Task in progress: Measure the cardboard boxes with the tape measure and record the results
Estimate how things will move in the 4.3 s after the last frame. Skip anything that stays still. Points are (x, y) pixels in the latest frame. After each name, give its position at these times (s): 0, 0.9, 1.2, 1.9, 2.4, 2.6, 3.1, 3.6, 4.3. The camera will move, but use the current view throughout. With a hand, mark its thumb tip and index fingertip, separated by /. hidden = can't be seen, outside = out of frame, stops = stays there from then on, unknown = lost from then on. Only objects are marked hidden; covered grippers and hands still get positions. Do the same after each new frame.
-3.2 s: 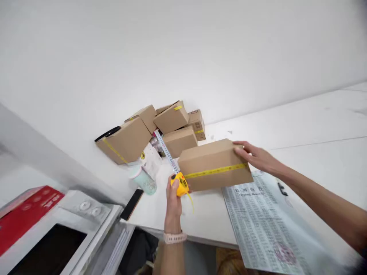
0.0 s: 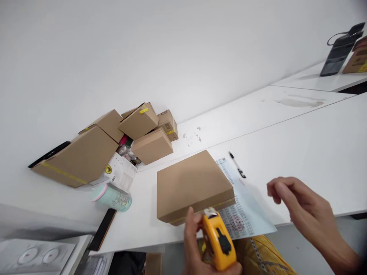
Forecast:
yellow tape measure: (218, 239) (188, 154) (186, 143) stops
flat cardboard box with yellow tape stripe: (194, 187) (196, 155) (194, 148) stops
black and clear pen: (237, 164) (237, 164) (237, 164) (237, 166) (254, 152) (241, 157) (239, 151) stops
light blue printed report: (244, 205) (223, 206) (223, 204) (223, 197) (217, 183) stops
left hand: (215, 240)/(185, 206) (199, 166)/(191, 148) (196, 153)/(189, 136) (233, 175)/(226, 163) stops
right hand: (272, 187)/(265, 191) (238, 202)/(234, 198) (238, 202)/(233, 198) (234, 156)/(231, 154) (234, 144)/(236, 149) (223, 149)/(225, 154) (222, 152)/(227, 156) stops

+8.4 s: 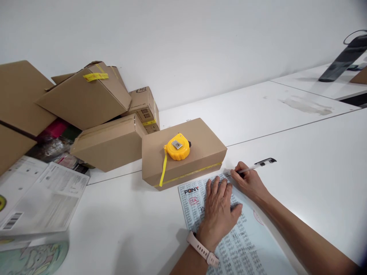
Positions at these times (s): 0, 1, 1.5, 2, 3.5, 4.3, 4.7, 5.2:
yellow tape measure: (178, 147) (178, 147) (175, 145) (146, 156) outside (114, 199) (122, 196) outside
flat cardboard box with yellow tape stripe: (183, 154) (183, 154) (183, 154) (185, 155) (202, 226) stops
black and clear pen: (251, 168) (266, 200) (315, 253) (315, 253) (315, 253) hidden hidden hidden
left hand: (243, 205)/(233, 185) (243, 206)/(235, 186) (187, 153)/(163, 135) (157, 165)/(144, 157) unknown
right hand: (231, 171)/(237, 175) (243, 172)/(230, 167) (245, 165)/(237, 156) (226, 153)/(219, 139) unknown

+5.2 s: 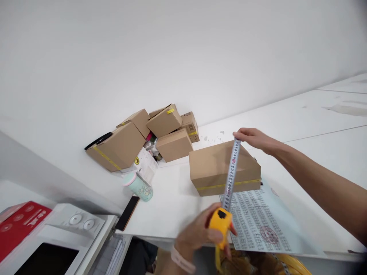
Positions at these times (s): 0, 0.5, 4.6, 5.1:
yellow tape measure: (220, 224) (237, 198) (263, 251) (216, 186)
flat cardboard box with yellow tape stripe: (224, 168) (224, 168) (224, 168) (231, 176)
left hand: (224, 241)/(229, 211) (232, 188)/(241, 192) outside/(247, 226) (224, 194)/(212, 175)
right hand: (233, 133)/(239, 141) (221, 138)/(217, 140) (292, 223)/(280, 213) (257, 187)/(250, 180)

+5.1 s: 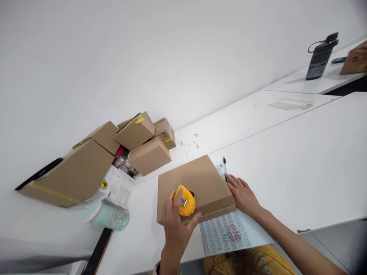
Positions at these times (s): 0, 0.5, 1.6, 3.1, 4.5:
yellow tape measure: (185, 201) (181, 169) (185, 169) stops
flat cardboard box with yellow tape stripe: (195, 189) (189, 165) (187, 169) stops
black and clear pen: (225, 168) (225, 168) (261, 170) (240, 164) (239, 164)
light blue printed report: (231, 218) (223, 211) (233, 220) (236, 222) (236, 222)
left hand: (194, 207)/(180, 189) (189, 175)/(181, 163) (246, 221)/(235, 202) (231, 187)/(225, 176) (231, 187)/(224, 176)
right hand: (227, 187)/(221, 181) (228, 193)/(223, 183) (248, 162)/(250, 166) (226, 169)/(231, 174) (226, 169)/(232, 173)

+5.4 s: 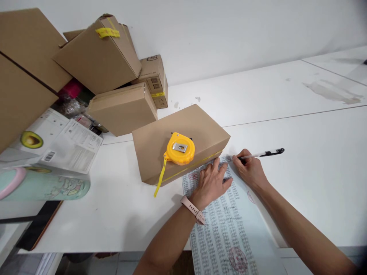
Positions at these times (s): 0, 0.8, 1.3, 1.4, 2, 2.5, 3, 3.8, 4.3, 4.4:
yellow tape measure: (181, 149) (181, 149) (181, 149) (181, 149) (181, 149) (177, 147) (211, 189) (161, 209) (103, 166) (103, 168)
black and clear pen: (257, 155) (258, 154) (258, 155) (257, 154) (252, 179) (250, 191) stops
left hand: (232, 179)/(227, 165) (231, 179)/(227, 164) (231, 179)/(227, 164) (231, 179)/(227, 164) (232, 179)/(232, 169) (190, 158)/(165, 135) (238, 225)/(217, 178) (142, 261)/(163, 197) (82, 163)/(106, 161) (83, 166)/(107, 164)
right hand: (233, 156)/(239, 162) (234, 157)/(239, 162) (235, 156)/(240, 161) (235, 157)/(240, 161) (244, 163)/(230, 157) (257, 159)/(253, 149) (281, 171)/(255, 165) (216, 175)/(199, 179) (215, 110)/(221, 117) (208, 113)/(213, 119)

